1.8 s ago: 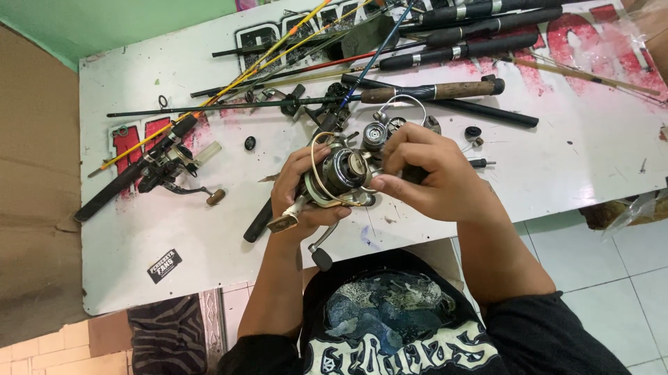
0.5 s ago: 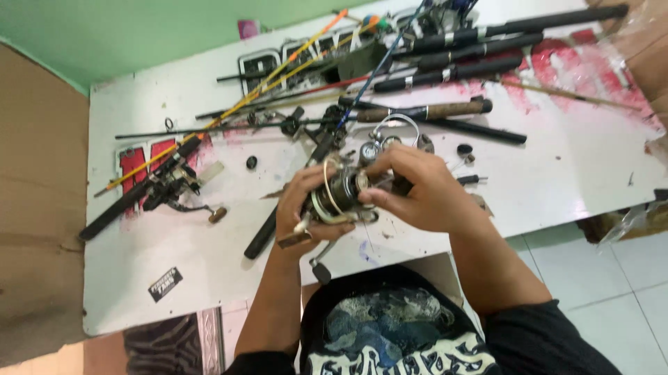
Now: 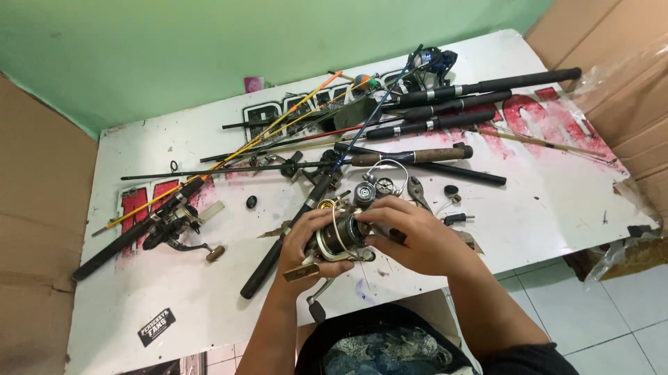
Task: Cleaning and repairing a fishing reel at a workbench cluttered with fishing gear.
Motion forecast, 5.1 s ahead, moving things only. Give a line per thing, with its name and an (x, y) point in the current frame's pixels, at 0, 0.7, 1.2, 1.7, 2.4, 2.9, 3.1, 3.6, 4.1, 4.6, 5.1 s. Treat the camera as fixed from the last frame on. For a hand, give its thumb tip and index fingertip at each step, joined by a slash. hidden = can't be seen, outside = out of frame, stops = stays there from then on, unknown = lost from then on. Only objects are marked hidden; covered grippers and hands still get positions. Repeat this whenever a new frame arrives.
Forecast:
small dark cleaning rag: (392, 235) (392, 232) (389, 229) (393, 231) (390, 226) (392, 231) (390, 225) (389, 222) (393, 223) stops
right hand: (367, 240)/(361, 220) (363, 243)/(362, 217) (360, 239)/(358, 216) (364, 237)/(360, 218) (363, 236)/(359, 210) (364, 237)/(359, 217) (362, 232)/(363, 216) (361, 228)/(357, 204) (364, 228)/(363, 213) stops

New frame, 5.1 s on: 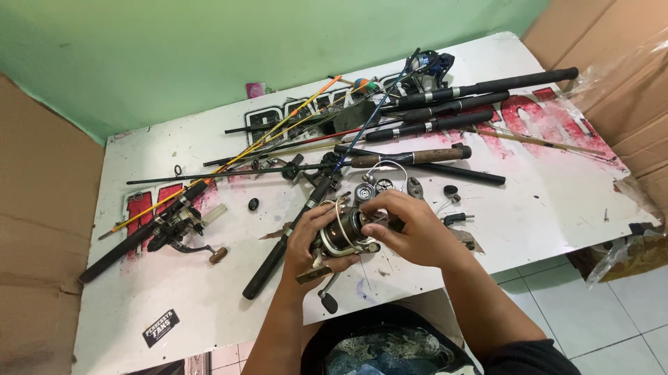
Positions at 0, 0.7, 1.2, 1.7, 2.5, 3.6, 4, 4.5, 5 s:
silver and black spinning reel: (337, 235) (335, 236) (334, 234) (334, 235) (316, 209) (318, 214) stops
small dark cleaning rag: (394, 223) (391, 224) (386, 222) (388, 220) (384, 217) (377, 210) (362, 219) (382, 200) (367, 215)
left hand: (360, 257)/(338, 211) (360, 256)/(336, 211) (359, 253)/(331, 211) (361, 252)/(332, 209) (330, 221)/(312, 192) (282, 216)/(327, 200) (286, 221)/(326, 214) (276, 215)/(331, 200) (279, 221)/(327, 207)
right hand: (365, 227)/(360, 212) (363, 228)/(359, 212) (360, 223)/(358, 208) (362, 223)/(360, 208) (383, 192)/(381, 169) (363, 199)/(357, 193) (341, 220)/(342, 202) (380, 205)/(380, 181) (349, 208)/(349, 199)

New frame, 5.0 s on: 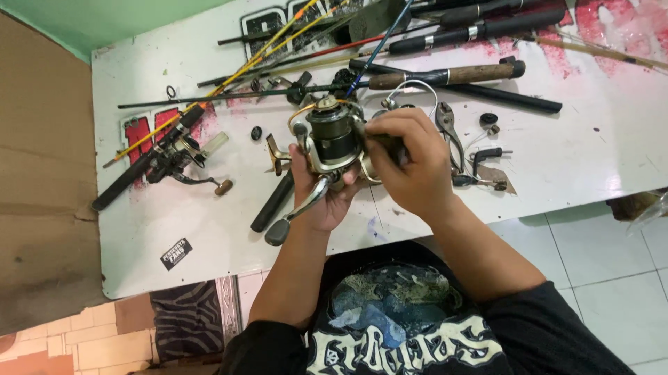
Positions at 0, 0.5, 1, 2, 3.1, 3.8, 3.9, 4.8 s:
silver and black spinning reel: (332, 144) (332, 141) (343, 139) (330, 125) (323, 142) (324, 136) stops
small dark cleaning rag: (390, 148) (376, 167) (391, 152) (365, 160) (383, 168) (376, 168) (374, 182) (377, 185)
left hand: (287, 148)/(343, 133) (313, 143)/(316, 114) (310, 143)/(325, 125) (302, 136)/(319, 111) (349, 149)/(293, 128) (341, 150)/(320, 125) (333, 149)/(316, 125) (336, 160)/(314, 127)
right hand: (368, 137)/(368, 127) (362, 164)/(360, 157) (369, 139)/(369, 131) (356, 162)/(345, 144) (363, 168)/(360, 149) (360, 165)/(355, 155) (358, 176)/(349, 168) (360, 179)/(353, 170)

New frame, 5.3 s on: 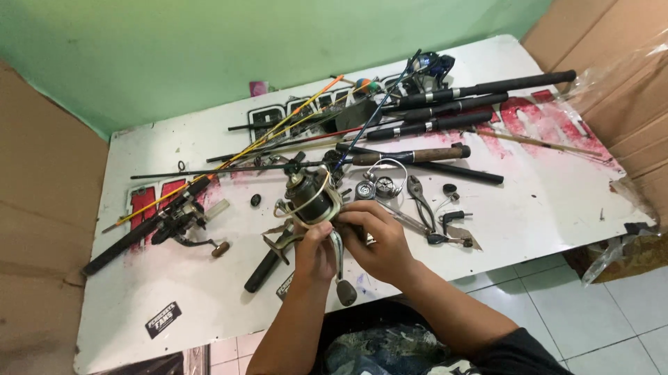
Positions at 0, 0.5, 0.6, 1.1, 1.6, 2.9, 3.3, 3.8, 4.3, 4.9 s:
silver and black spinning reel: (313, 204) (312, 206) (312, 204) (301, 203) (326, 200) (351, 179) (313, 189) (315, 195) (313, 196) (314, 201)
small dark cleaning rag: (355, 231) (358, 232) (355, 232) (355, 241) (359, 229) (361, 216) (346, 218) (353, 223) stops
left hand: (326, 225)/(309, 195) (325, 232)/(315, 201) (322, 227)/(309, 194) (314, 217)/(302, 189) (329, 203)/(310, 181) (314, 222)/(317, 170) (298, 195)/(291, 182) (299, 199)/(325, 183) (294, 204)/(320, 185) (293, 210)/(328, 189)
right hand: (344, 223)/(336, 216) (346, 227)/(340, 217) (343, 227)/(337, 218) (340, 236)/(337, 229) (341, 236)/(342, 215) (329, 213)/(359, 202) (325, 227)/(337, 207) (341, 218)/(338, 209) stops

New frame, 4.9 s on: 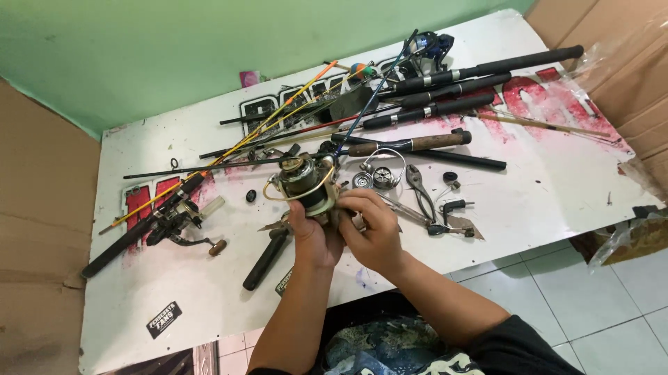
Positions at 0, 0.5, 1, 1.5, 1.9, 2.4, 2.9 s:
silver and black spinning reel: (308, 192) (312, 195) (305, 190) (326, 192) (319, 191) (319, 189) (326, 198)
small dark cleaning rag: (350, 218) (349, 216) (348, 223) (363, 206) (347, 218) (345, 221) (363, 213)
left hand: (287, 201)/(323, 178) (291, 205)/(321, 182) (287, 196)/(319, 176) (328, 198)/(313, 180) (325, 203)/(301, 184) (317, 198)/(310, 184) (323, 204)/(319, 187)
right hand: (339, 209)/(337, 203) (339, 209)/(337, 205) (338, 216)/(332, 213) (355, 193)/(351, 189) (340, 210)/(335, 211) (338, 214)/(334, 213) (353, 204)/(354, 191)

